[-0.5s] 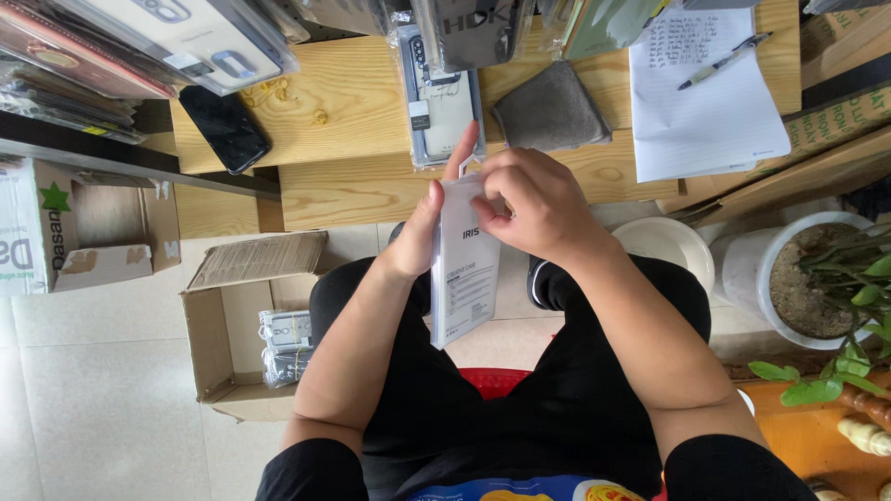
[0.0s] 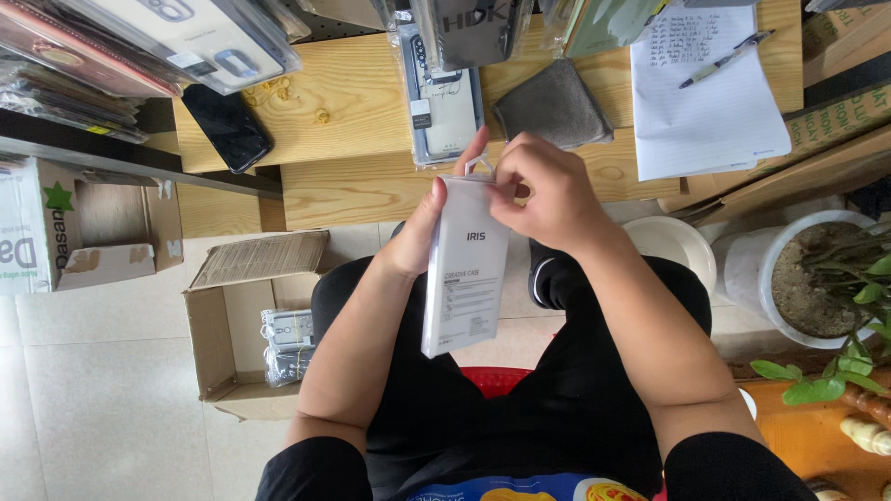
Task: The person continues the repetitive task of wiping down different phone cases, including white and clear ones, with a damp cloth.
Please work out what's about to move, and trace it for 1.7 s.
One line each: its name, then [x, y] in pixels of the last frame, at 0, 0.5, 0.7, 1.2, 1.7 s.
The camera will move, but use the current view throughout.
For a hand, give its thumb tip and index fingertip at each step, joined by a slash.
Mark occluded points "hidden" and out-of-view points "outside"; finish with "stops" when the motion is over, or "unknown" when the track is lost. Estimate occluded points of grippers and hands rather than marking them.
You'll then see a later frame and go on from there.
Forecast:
phone case in white IRIS package: [465, 264] [431, 165] [446, 129] [439, 95] [453, 153]
stack of packaged phone cases: [441, 93] [441, 93] [441, 93] [429, 154] [418, 203]
left hand: [448, 175]/[490, 140] [385, 117]/[357, 104] [413, 120]/[384, 108] [435, 104]/[403, 100] [454, 171]/[433, 174]
right hand: [494, 180]/[509, 195] [464, 193]/[461, 165] [475, 144]/[475, 122] [460, 116]/[479, 87] [441, 169]/[452, 158]

